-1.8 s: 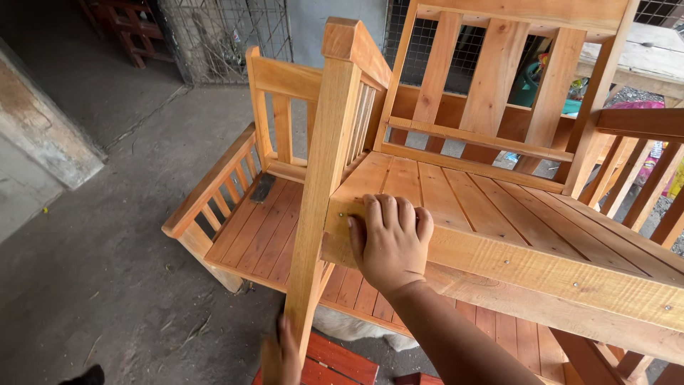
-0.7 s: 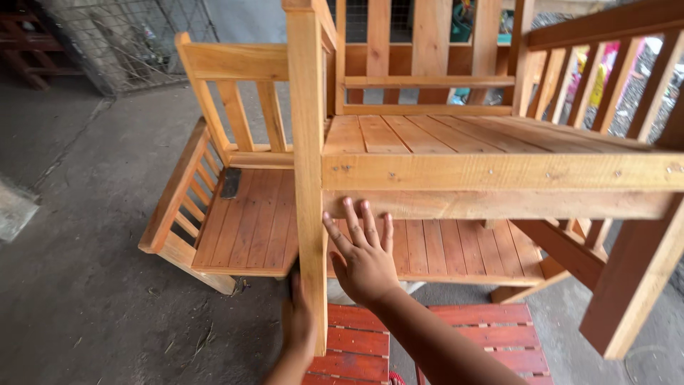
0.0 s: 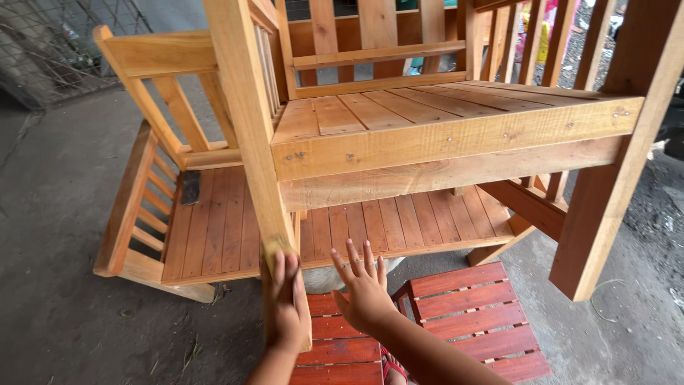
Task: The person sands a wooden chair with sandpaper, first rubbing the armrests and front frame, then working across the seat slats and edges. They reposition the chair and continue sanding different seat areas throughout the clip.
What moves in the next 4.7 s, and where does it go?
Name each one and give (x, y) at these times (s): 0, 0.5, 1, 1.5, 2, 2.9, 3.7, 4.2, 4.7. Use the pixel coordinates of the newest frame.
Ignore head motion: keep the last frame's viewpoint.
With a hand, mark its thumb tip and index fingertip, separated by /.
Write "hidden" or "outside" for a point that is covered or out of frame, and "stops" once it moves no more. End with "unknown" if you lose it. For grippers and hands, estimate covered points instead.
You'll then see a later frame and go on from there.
sandpaper sheet: (278, 257) (271, 285) (354, 260) (330, 296) (315, 243) (392, 190) (491, 176) (306, 220) (455, 175)
left hand: (297, 274)/(292, 245) (303, 311)/(298, 280) (363, 289)/(366, 254) (303, 272)/(298, 263) (270, 229)/(286, 227) (360, 188)/(358, 182) (453, 160)/(452, 153) (267, 210)/(276, 191) (431, 155)/(429, 136)
right hand: (335, 293)/(334, 251) (325, 293)/(328, 244) (359, 281)/(356, 240) (348, 257)/(333, 271) (338, 200)/(313, 209) (415, 163)/(394, 153) (515, 159)/(482, 144) (340, 190)/(297, 187) (478, 159)/(461, 149)

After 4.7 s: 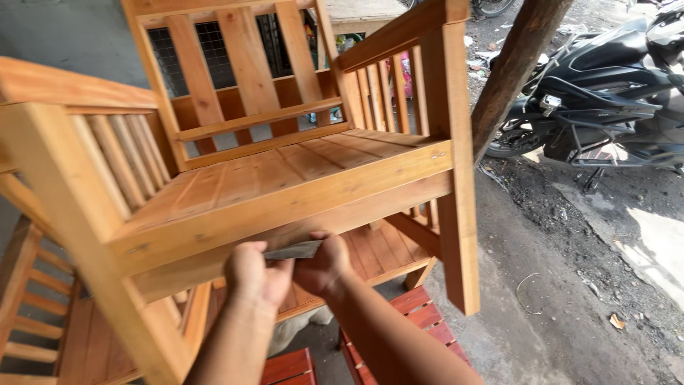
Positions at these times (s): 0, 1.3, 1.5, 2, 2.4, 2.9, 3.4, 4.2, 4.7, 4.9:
sandpaper sheet: (292, 251) (214, 286) (124, 321) outside (124, 210) (454, 115) (118, 204) (242, 159) (165, 187) (252, 164)
left hand: (263, 241)/(263, 223) (174, 285)/(186, 272) (82, 325)/(100, 313) outside (205, 246)/(184, 203) (465, 156)/(483, 118) (184, 195)/(175, 162) (270, 158)/(282, 157) (176, 186)/(177, 201) (261, 165)/(268, 169)
right hand: (312, 232)/(294, 228) (238, 258)/(207, 249) (153, 285)/(119, 280) (261, 283)/(290, 268) (379, 230)/(395, 215) (500, 157)/(512, 130) (377, 138)/(394, 88) (410, 109)/(426, 68) (410, 117)/(427, 75) (425, 132)/(477, 86)

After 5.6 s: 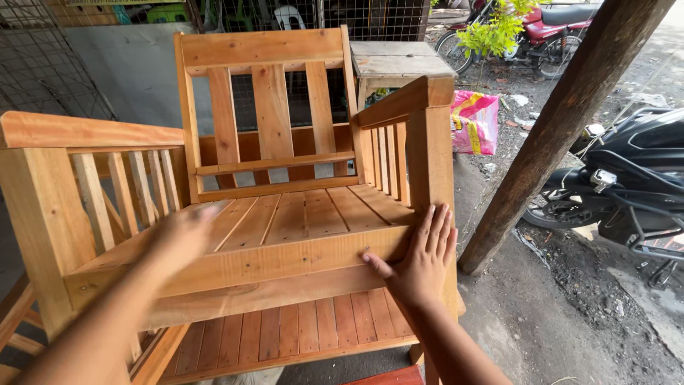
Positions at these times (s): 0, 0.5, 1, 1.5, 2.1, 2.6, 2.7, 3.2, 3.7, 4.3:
sandpaper sheet: (205, 211) (371, 206) (378, 207) (386, 205) (383, 208) (381, 209) (352, 214) (316, 220) (302, 222) (251, 222)
left hand: (224, 215)/(224, 236) (411, 207)/(410, 207) (424, 211)/(411, 220) (410, 210)/(397, 220) (395, 218)/(391, 220) (406, 220)/(401, 223) (372, 225)/(364, 233) (344, 220)/(346, 226) (326, 228)/(324, 232) (272, 233)/(273, 239)
right hand: (362, 256)/(439, 206) (372, 252)/(449, 204) (377, 251)/(451, 203) (373, 256)/(452, 208) (372, 253)/(450, 205) (369, 254)/(446, 206) (367, 255)/(445, 206) (369, 257)/(448, 206) (332, 256)/(386, 208) (239, 259)/(284, 197)

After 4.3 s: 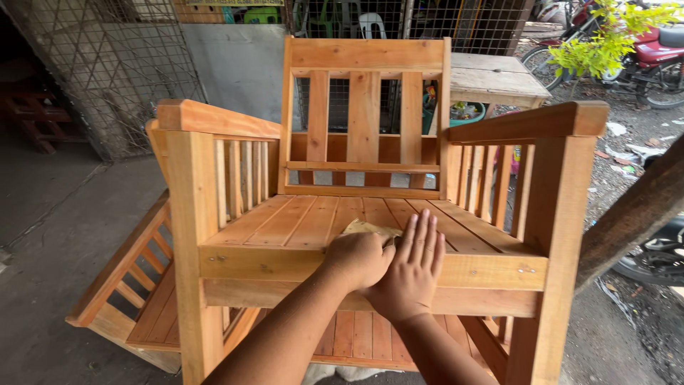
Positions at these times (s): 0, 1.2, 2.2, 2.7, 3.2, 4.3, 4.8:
sandpaper sheet: (370, 231) (348, 238) (435, 245) (33, 271) (146, 231) (128, 253) outside
left hand: (392, 246)/(386, 250) (364, 257)/(362, 262) (431, 286)/(456, 267) (96, 313)/(85, 283) (164, 261)/(154, 230) (150, 283)/(142, 254) outside
right hand: (357, 265)/(417, 214) (344, 271)/(403, 221) (496, 283)/(534, 253) (298, 264)/(322, 222) (213, 242)/(227, 215) (180, 286)/(187, 250) (155, 299)/(175, 259)

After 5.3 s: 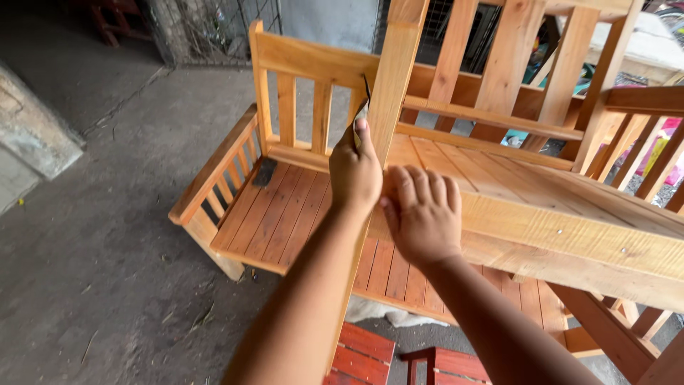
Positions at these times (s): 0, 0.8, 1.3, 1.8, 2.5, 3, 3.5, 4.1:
sandpaper sheet: (361, 115) (370, 132) (405, 73) (360, 251) (630, 204) outside (646, 343) outside
wooden slatted armchair: (497, 179) (497, 179) (497, 179) (497, 179) (492, 175) (515, 194) (527, 248) (535, 296)
left hand: (361, 136)/(365, 137) (376, 150)/(378, 154) (419, 81)/(390, 43) (366, 278)/(350, 250) (673, 214)/(642, 211) outside outside outside
right hand: (385, 199)/(396, 165) (402, 196)/(418, 161) (411, 195)/(426, 159) (436, 211)/(454, 165) outside outside outside outside

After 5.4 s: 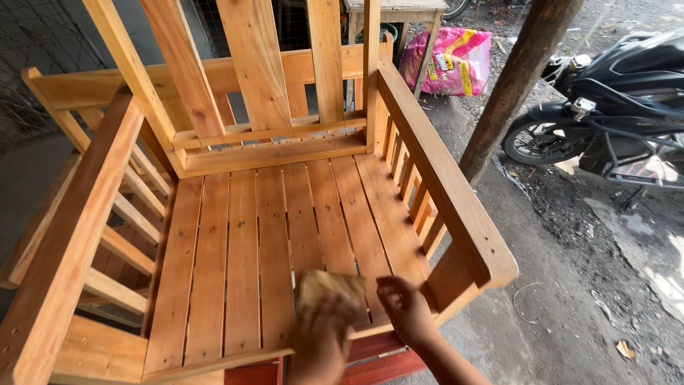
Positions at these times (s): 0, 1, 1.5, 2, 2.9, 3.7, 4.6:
sandpaper sheet: (331, 294) (335, 183) (340, 272) (351, 262) (362, 246) (374, 285) (344, 308)
wooden slatted armchair: (289, 235) (289, 235) (289, 235) (289, 235) (289, 235) (271, 232) (268, 240)
left hand: (347, 328)/(350, 310) (357, 200)/(363, 183) (357, 303)/(368, 281) (365, 289)/(371, 264) (378, 265)/(386, 248) (392, 317)/(406, 289) (353, 342)/(367, 327)
right hand: (380, 294)/(379, 284) (373, 267)/(390, 245) (374, 279)/(397, 253) (371, 279)/(402, 250) (369, 312)/(394, 270) (430, 311)/(449, 300) (377, 345)/(408, 350)

